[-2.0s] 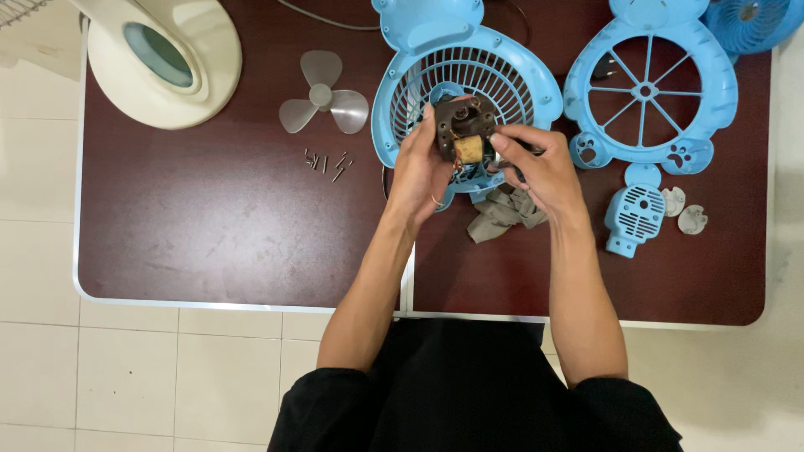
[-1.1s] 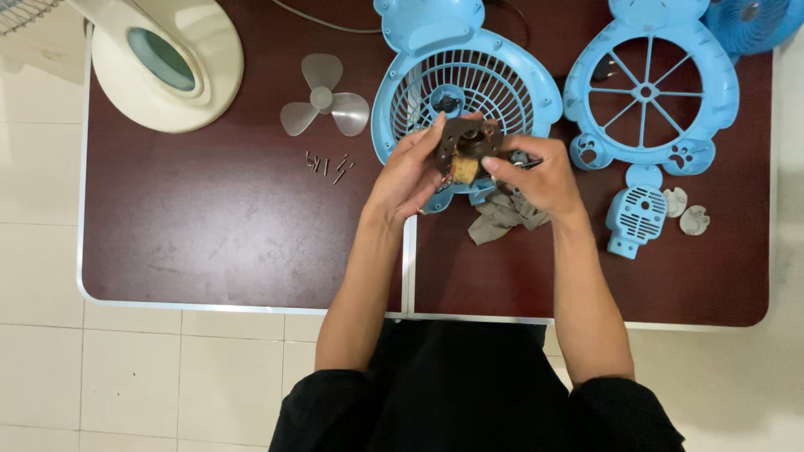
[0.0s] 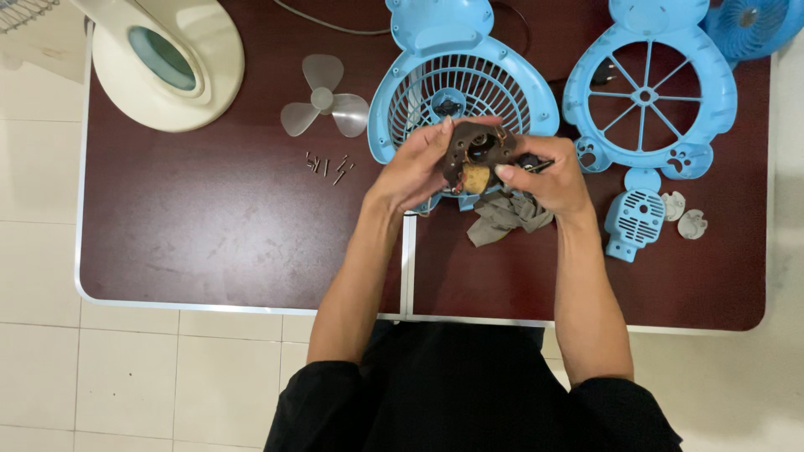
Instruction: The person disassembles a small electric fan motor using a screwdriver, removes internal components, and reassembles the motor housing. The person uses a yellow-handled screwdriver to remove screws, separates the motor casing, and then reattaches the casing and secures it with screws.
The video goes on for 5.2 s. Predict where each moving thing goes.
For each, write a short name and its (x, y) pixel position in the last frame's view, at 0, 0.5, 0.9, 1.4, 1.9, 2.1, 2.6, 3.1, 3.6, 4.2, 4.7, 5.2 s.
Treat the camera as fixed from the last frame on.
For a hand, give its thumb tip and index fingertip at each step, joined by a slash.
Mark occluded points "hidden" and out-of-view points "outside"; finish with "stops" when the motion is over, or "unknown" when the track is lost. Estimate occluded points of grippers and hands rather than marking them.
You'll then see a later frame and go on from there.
brown motor stator with yellow coil: (477, 156) (464, 126) (466, 125) (465, 124) (464, 119) (468, 116) (480, 118) (494, 115) (493, 117) (487, 119) (476, 117) (482, 123)
silver rotor with shaft: (528, 163) (512, 148) (550, 147) (516, 156) (510, 155) (505, 154) hidden hidden hidden hidden hidden hidden
black motor bearing bracket: (480, 146) hidden hidden hidden hidden hidden hidden (452, 107) (453, 114) (432, 115) (438, 120) (441, 121)
black motor bearing bracket: hidden (523, 169) (539, 164) (523, 172) hidden hidden hidden hidden hidden hidden hidden hidden
left hand: (448, 118)/(494, 122) (431, 98)/(469, 80) (436, 103)/(464, 78) (442, 107)/(458, 78) (447, 106)/(458, 77) (455, 106)/(458, 76) (464, 108)/(461, 79) (468, 123)/(451, 77) (481, 140)/(441, 69) (450, 125)/(426, 80) (458, 119)/(457, 91) (435, 109)/(439, 89)
right hand: (501, 170)/(500, 162) (521, 131)/(504, 126) (548, 125)/(539, 134) (524, 124)/(519, 119) (469, 145)/(479, 121) (461, 147)/(472, 114) (470, 142)/(471, 117) (490, 138)/(481, 120) (488, 141)/(479, 121) (478, 144)/(477, 123) (459, 149)/(475, 113) (484, 149)/(478, 126)

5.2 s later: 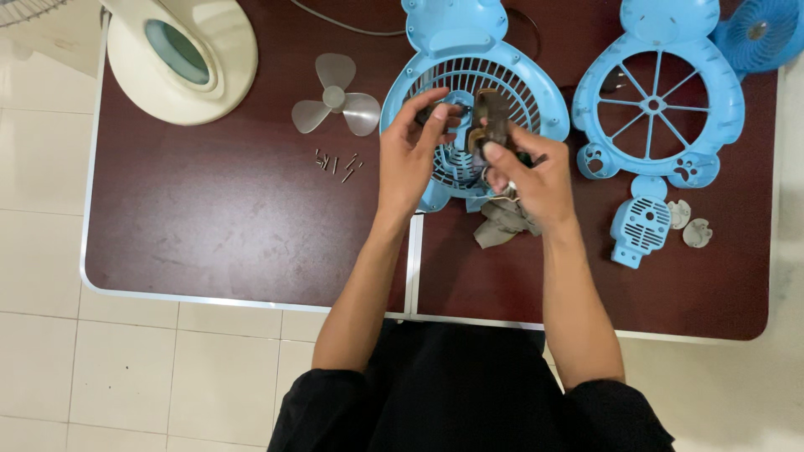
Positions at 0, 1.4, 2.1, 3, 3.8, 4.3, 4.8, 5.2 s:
brown motor stator with yellow coil: (489, 123) (480, 112) (493, 119) (514, 126) (518, 139) (514, 145) (513, 142) (504, 142)
silver rotor with shaft: hidden (507, 176) hidden (524, 186) (527, 190) (522, 192) hidden hidden
black motor bearing bracket: (448, 121) (429, 115) (441, 121) (436, 119) (471, 118) (479, 121) (487, 132) (487, 131)
left hand: (443, 108)/(448, 89) (462, 110)/(457, 94) (470, 117)/(467, 101) (432, 119)/(442, 115) (465, 141)/(464, 112) (476, 147)/(464, 128) (477, 139)/(487, 121) (469, 129)/(483, 121)
right hand: (490, 148)/(485, 127) (505, 122)/(494, 113) (486, 136)/(484, 130) (519, 138)/(508, 138) (534, 153)/(509, 149) (520, 166)/(506, 155) (516, 161)/(505, 152) (499, 161)/(496, 153)

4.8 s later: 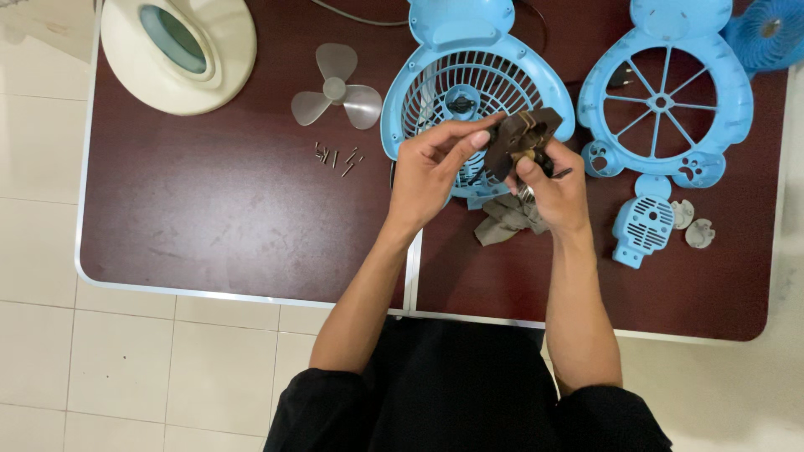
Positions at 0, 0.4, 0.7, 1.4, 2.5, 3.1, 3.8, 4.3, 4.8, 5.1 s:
brown motor stator with yellow coil: (520, 142) (510, 141) (499, 141) (493, 140) (506, 148) (498, 119) (526, 127) (534, 134) (541, 137) (532, 138)
black motor bearing bracket: (494, 131) (493, 130) (493, 129) (492, 129) (485, 148) (488, 133) (492, 115) (507, 120) stops
left hand: (483, 138)/(494, 120) (475, 127)/(489, 119) (465, 127)/(478, 120) (457, 128)/(471, 126) (492, 167)/(511, 123) (477, 125)/(485, 100) (495, 145)/(487, 92) (521, 149)/(505, 86) (492, 137)/(503, 97) (499, 138)/(505, 96)
right hand: (523, 161)/(511, 151) (506, 161)/(502, 151) (495, 161)/(495, 155) (488, 160)/(486, 154) (505, 170)/(503, 137) (483, 156)/(500, 113) (549, 144)/(504, 143) (546, 164)/(509, 138) (562, 166)/(511, 134) (545, 165)/(509, 143)

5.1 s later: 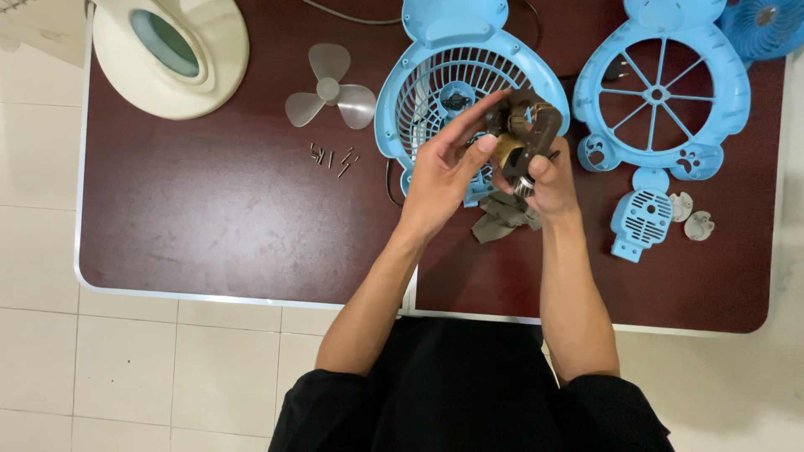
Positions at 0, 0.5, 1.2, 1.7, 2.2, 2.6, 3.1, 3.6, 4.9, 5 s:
brown motor stator with yellow coil: (528, 137) (523, 140) (524, 143) (514, 137) (480, 122) (480, 135) stops
silver rotor with shaft: (523, 186) (518, 188) (517, 195) (517, 177) (518, 157) (522, 176) (564, 121) (552, 118) (514, 120) (516, 121)
black motor bearing bracket: (499, 118) (503, 124) (503, 131) (497, 130) (481, 104) (481, 119) (473, 118) (474, 124) stops
left hand: (494, 139)/(500, 95) (507, 156)/(497, 100) (511, 162)/(500, 105) (498, 160)/(492, 111) (469, 116)/(468, 95) (460, 120)/(474, 118) (453, 118)/(463, 124) (455, 123)/(465, 127) (453, 121)/(477, 124) (454, 120)/(477, 125)
right hand: (541, 165)/(505, 142) (525, 169)/(496, 150) (524, 180)/(501, 154) (505, 172)/(498, 153) (469, 163)/(489, 113) (501, 126)/(491, 115) (597, 76)/(562, 90) (586, 82)/(548, 96) (530, 113)/(527, 111) (534, 111)/(532, 112)

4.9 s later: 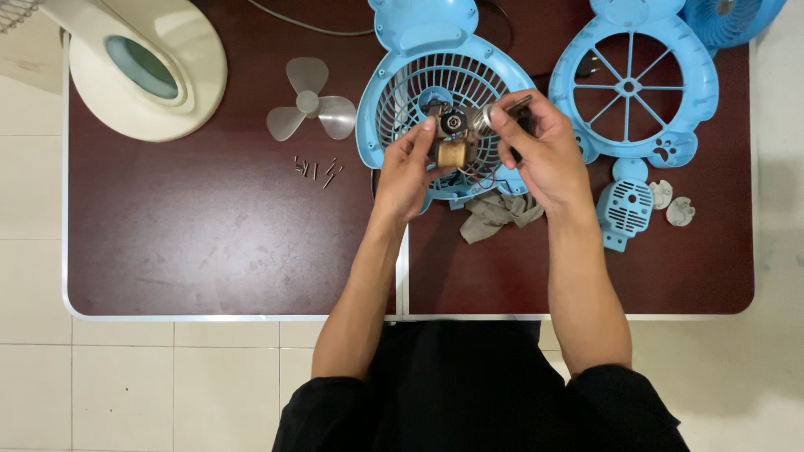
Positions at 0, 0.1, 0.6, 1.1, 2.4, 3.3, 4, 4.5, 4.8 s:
silver rotor with shaft: (484, 118) (485, 119) (459, 123) (454, 119) (449, 122) (446, 128) (453, 133) stops
black motor bearing bracket: (525, 122) (529, 120) (514, 127) (497, 132) (504, 134) (500, 141) (522, 123) (514, 115) (491, 118)
left hand: (427, 123)/(451, 125) (429, 122)/(451, 126) (433, 127)/(450, 124) (431, 125)/(448, 122) (424, 127)/(440, 116) (433, 130)/(436, 120) (438, 136)/(442, 128) stops
right hand: (498, 110)/(495, 108) (501, 108)/(500, 110) (471, 120)/(470, 112) (458, 123)/(457, 108) (465, 124)/(468, 100) (461, 131)/(466, 118) (537, 99)/(515, 88) (536, 99)/(501, 85) (496, 127)/(488, 102)

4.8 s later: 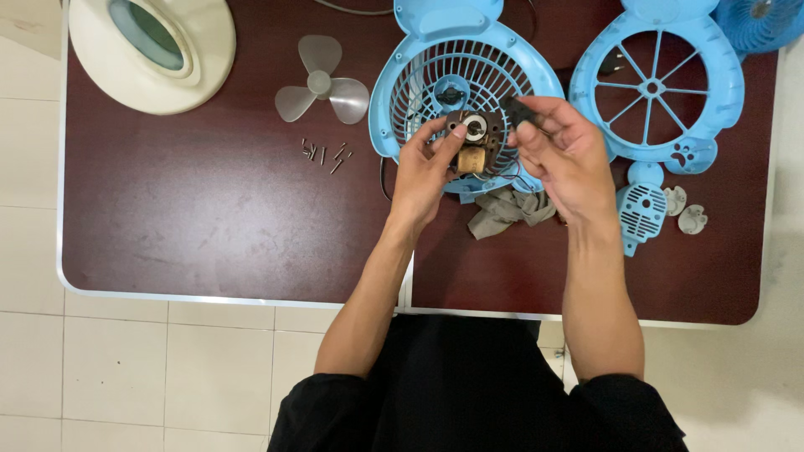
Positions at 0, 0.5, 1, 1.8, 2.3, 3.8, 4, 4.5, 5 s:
black motor bearing bracket: (519, 114) (485, 134) (484, 131) (483, 130) (478, 131) (466, 126) stops
right hand: (524, 125)/(516, 97) (479, 150)/(475, 116) (480, 147)/(485, 121) (487, 142)/(488, 118) (499, 137)/(492, 117) (546, 102)/(509, 105) (547, 120)/(533, 102) (568, 114)/(544, 99) (532, 123)/(527, 137)

